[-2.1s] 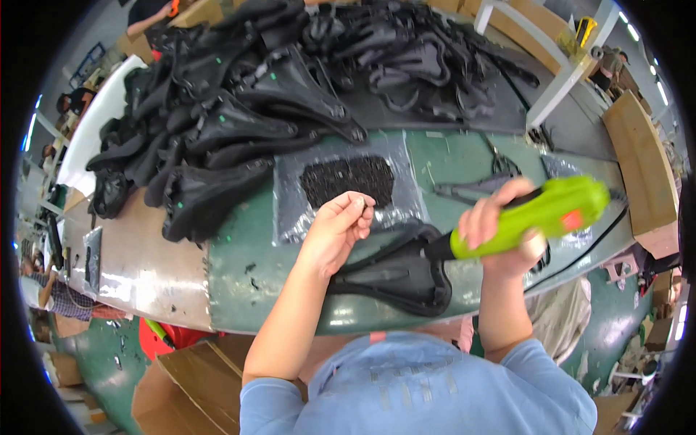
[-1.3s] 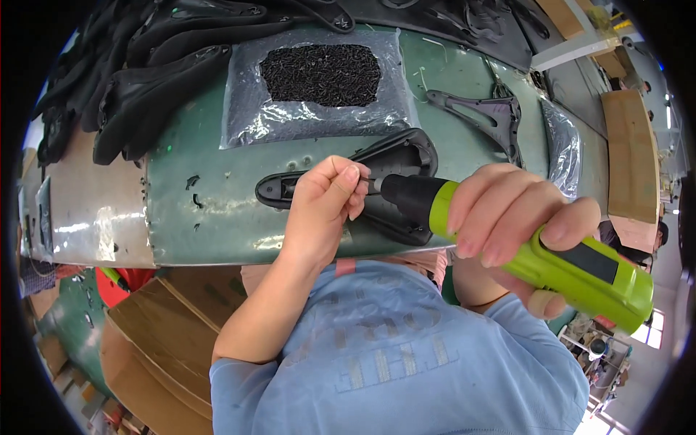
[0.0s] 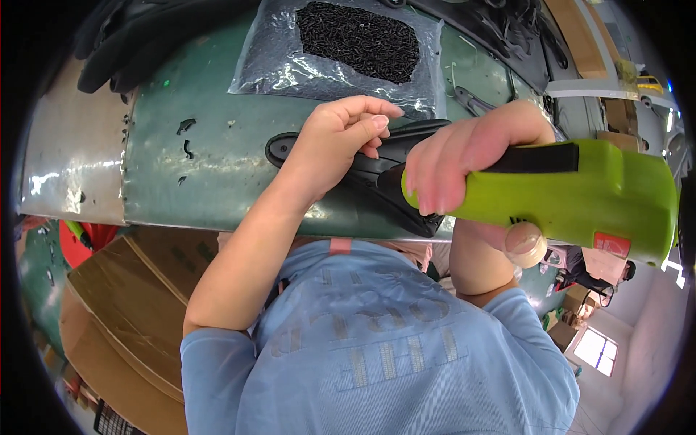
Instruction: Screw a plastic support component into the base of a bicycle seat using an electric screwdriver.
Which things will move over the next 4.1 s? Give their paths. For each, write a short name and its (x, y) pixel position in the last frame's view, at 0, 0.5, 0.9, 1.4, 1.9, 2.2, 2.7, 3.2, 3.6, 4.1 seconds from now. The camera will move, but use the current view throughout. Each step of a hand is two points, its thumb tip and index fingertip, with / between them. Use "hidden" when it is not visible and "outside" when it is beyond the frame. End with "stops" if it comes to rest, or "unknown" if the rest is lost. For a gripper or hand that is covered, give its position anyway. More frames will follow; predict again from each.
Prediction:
green electric screwdriver: (538, 190) (525, 195) (565, 173) (544, 225) (563, 150) (553, 132) (547, 127) (538, 124) (547, 131) (567, 193)
black bicycle seat: (372, 174) (372, 174) (372, 174) (372, 174) (382, 170) (380, 171) (382, 172) (379, 173) (378, 173) (413, 169)
left hand: (388, 121)/(392, 124) (387, 129)/(384, 132) (364, 114)/(369, 140) (367, 130)/(375, 153) (354, 134)/(355, 120) (357, 141)/(350, 137) (357, 141)/(350, 137) (356, 142)/(350, 136) (357, 140)/(351, 137) (394, 139)/(398, 141)
right hand: (522, 253)/(479, 124) (447, 257)/(428, 171) (630, 241)/(637, 157) (580, 308)/(603, 228) (587, 198)/(547, 93) (521, 180)/(481, 69) (522, 191)/(475, 73) (470, 189)/(435, 83) (484, 184)/(451, 86) (627, 253)/(632, 185)

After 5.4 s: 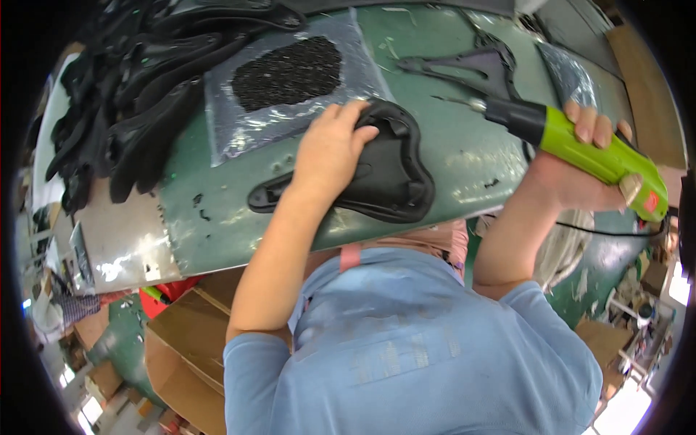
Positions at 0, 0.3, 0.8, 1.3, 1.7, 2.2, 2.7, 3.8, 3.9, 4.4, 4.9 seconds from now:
green electric screwdriver: (576, 144) (569, 135) (558, 111) (584, 159) (606, 174) (612, 191) (613, 197) (616, 206) (616, 211) (616, 202) (615, 203)
black bicycle seat: (364, 172) (171, 273) hidden hidden hidden hidden hidden hidden hidden hidden hidden
black bicycle seat: (144, 136) (144, 136) (144, 136) (152, 129) (352, 196) (403, 201) (403, 201) (403, 201) (403, 201) (403, 201) (423, 189)
black plastic seat support frame: hidden hidden hidden hidden hidden hidden hidden (419, 247) (419, 226) (392, 231) (423, 200)
dark grey slotted plastic support: (473, 71) (473, 71) (473, 71) (473, 71) (473, 71) (491, 76) (466, 57) (520, 91) stops
small black screw: (437, 97) (445, 101) (431, 94) (472, 123) (514, 121) (512, 133) (526, 135) hidden hidden hidden (517, 139)
left hand: (372, 132)/(363, 106) (153, 234)/(128, 220) (147, 358)/(141, 354) (134, 172)/(125, 153) (285, 199)/(303, 199) (467, 83)/(481, 65) (463, 95)/(465, 41) (458, 187)/(492, 186) (453, 171)/(488, 151) (373, 297)/(410, 224) (381, 240)/(424, 201)
right hand: (637, 193)/(629, 133) (625, 171)/(609, 120) (613, 134)/(594, 90) (634, 194)/(625, 143) (644, 214)/(641, 171) (649, 232)/(647, 186) (645, 238)/(644, 198) (646, 247)/(646, 209) (646, 254)/(646, 214) (647, 244)/(647, 205) (651, 246)/(649, 205)

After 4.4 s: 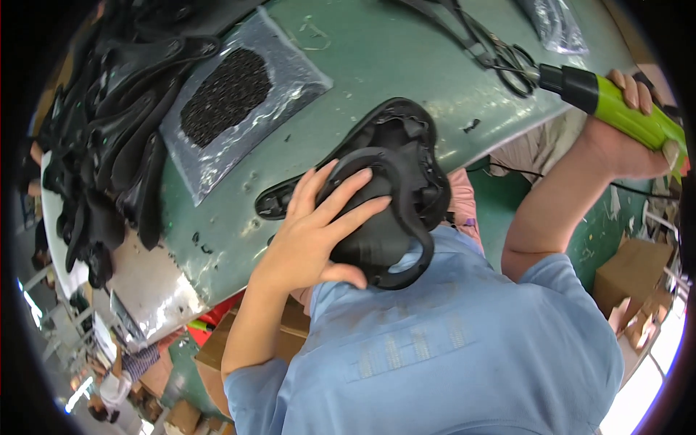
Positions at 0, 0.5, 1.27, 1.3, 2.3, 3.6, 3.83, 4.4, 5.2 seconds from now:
green electric screwdriver: (620, 109) (618, 111) (579, 74) (576, 70) (352, 14) (161, 180) (152, 202) (141, 205) (147, 186)
black bicycle seat: (375, 158) (392, 159) (378, 163) (377, 163) (360, 179) (350, 173) (354, 173) (343, 172) (350, 168)
black plastic seat support frame: (364, 217) (382, 174) (373, 171) (372, 171) (364, 179) (355, 172) (357, 172) (346, 172) (353, 168)
small black screw: hidden (473, 67) (407, 74) (403, 75) (267, 133) (177, 228) (177, 240) hidden hidden
left hand: (366, 289)/(381, 205) (355, 231)/(385, 177) (362, 216)/(398, 192) (365, 215)/(398, 191) (300, 183)/(280, 167) (293, 177)/(272, 178) (295, 175)/(273, 178) (292, 177)/(272, 179) (296, 177)/(280, 166)
right hand: (669, 158)/(656, 107) (675, 161)/(659, 107) (663, 116)/(627, 47) (663, 112)/(625, 43) outside (183, 228)/(152, 152) (194, 263)/(160, 188) (170, 261)/(169, 197) (116, 178)/(148, 183)

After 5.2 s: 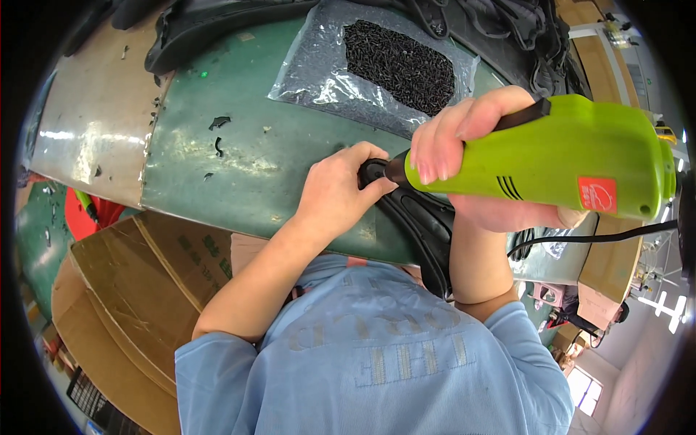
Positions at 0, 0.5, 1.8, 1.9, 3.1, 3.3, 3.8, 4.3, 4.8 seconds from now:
green electric screwdriver: (533, 158) (552, 156) (509, 159) (505, 166) (624, 175) (600, 195) (574, 264) (562, 279) (554, 302)
black bicycle seat: (422, 221) (432, 223) (414, 217) (414, 217) (415, 226) (409, 226) (425, 232) stops
left hand: (387, 188)/(378, 163) (389, 184)/(380, 158) (389, 177)/(378, 161) (388, 176)/(376, 159) (342, 197)/(323, 183) (333, 178)/(313, 165) (404, 155)/(398, 146) (483, 217)/(470, 238) (478, 211)/(464, 229)
right hand: (601, 212)/(482, 109) (635, 248)/(585, 72) (588, 214)/(408, 115) (592, 199)/(412, 108) (650, 237)/(621, 121) (629, 258)/(621, 151) (592, 306)/(602, 240) (590, 325)/(604, 281) (570, 357)/(593, 315)

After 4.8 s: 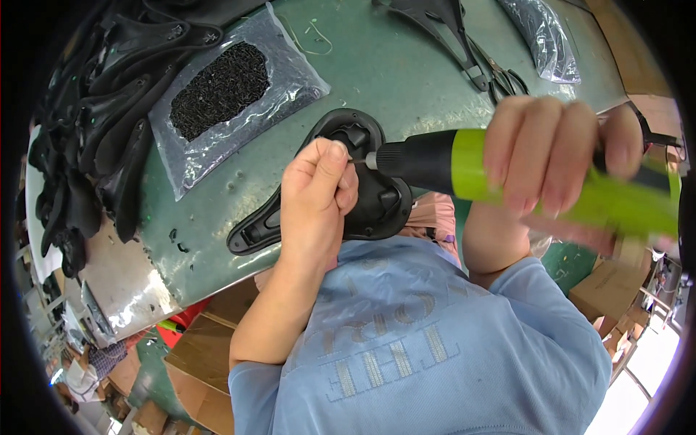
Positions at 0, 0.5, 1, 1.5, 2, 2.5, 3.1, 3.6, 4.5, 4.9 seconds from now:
green electric screwdriver: (527, 176) (555, 150) (527, 186) (502, 213) (418, 257) (425, 176) (443, 95) (450, 62) (510, 156) (530, 90)
black bicycle seat: (337, 190) (336, 185) (333, 190) (330, 193) (322, 198) (323, 196) (322, 193) (322, 193) (322, 193) (334, 188)
black plastic seat support frame: (337, 190) (336, 185) (333, 190) (330, 193) (322, 198) (323, 196) (322, 193) (322, 193) (322, 193) (334, 188)
small black screw: (348, 161) (394, 142) (364, 167) hidden hidden hidden hidden hidden hidden hidden
small black screw: hidden hidden hidden hidden hidden hidden hidden hidden (345, 154) (341, 98)
left hand: (334, 138)/(347, 164) (341, 207)/(364, 179) (346, 211)/(372, 181) (362, 206)/(374, 188) (370, 203)/(379, 184) (368, 204)/(378, 186) (284, 92)/(281, 90) (214, 83)/(213, 86) (335, 143)/(350, 159) (379, 183)/(378, 179)
right hand: (630, 267)/(630, 162) (643, 257)/(618, 114) (606, 302)/(540, 131) (553, 339)/(476, 187) (431, 331)/(363, 222) (456, 248)/(376, 160) (523, 222)/(359, 58) (373, 134)/(353, 51) (657, 230)/(618, 97) (597, 224)/(522, 31)

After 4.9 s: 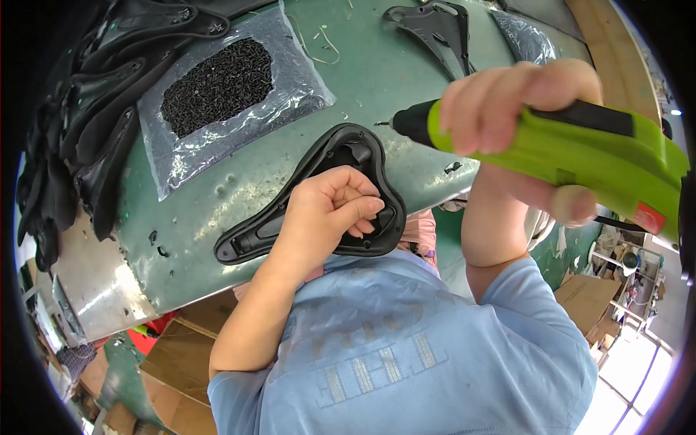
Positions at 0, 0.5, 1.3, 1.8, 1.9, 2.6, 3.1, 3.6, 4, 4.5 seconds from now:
green electric screwdriver: (549, 147) (513, 168) (459, 73) (556, 101) (545, 54) (525, 92) (393, 141) (385, 142) (389, 146) (552, 172)
black bicycle seat: (326, 201) (326, 199) (324, 203) (322, 201) (321, 200) (332, 199) (353, 222) (353, 232) stops
black plastic seat support frame: (326, 201) (326, 199) (324, 203) (322, 201) (321, 200) (332, 199) (353, 222) (353, 232) stops
left hand: (374, 200)/(373, 195) (369, 191)/(366, 189) (383, 201)/(369, 201) (374, 199)/(369, 197) (371, 205)/(368, 201) (338, 191)/(329, 143) (346, 195)/(352, 162) (368, 179)/(357, 159) (364, 196)/(370, 180) (371, 215)/(385, 194)
right hand: (584, 252)/(559, 104) (459, 253)/(430, 112) (450, 139)/(383, 71) (644, 212)/(589, 52) (636, 120)/outside (583, 112)/(503, 50) (382, 154)/(370, 125) (371, 158)/(368, 133) (377, 167)/(372, 139) (620, 223)/(591, 137)

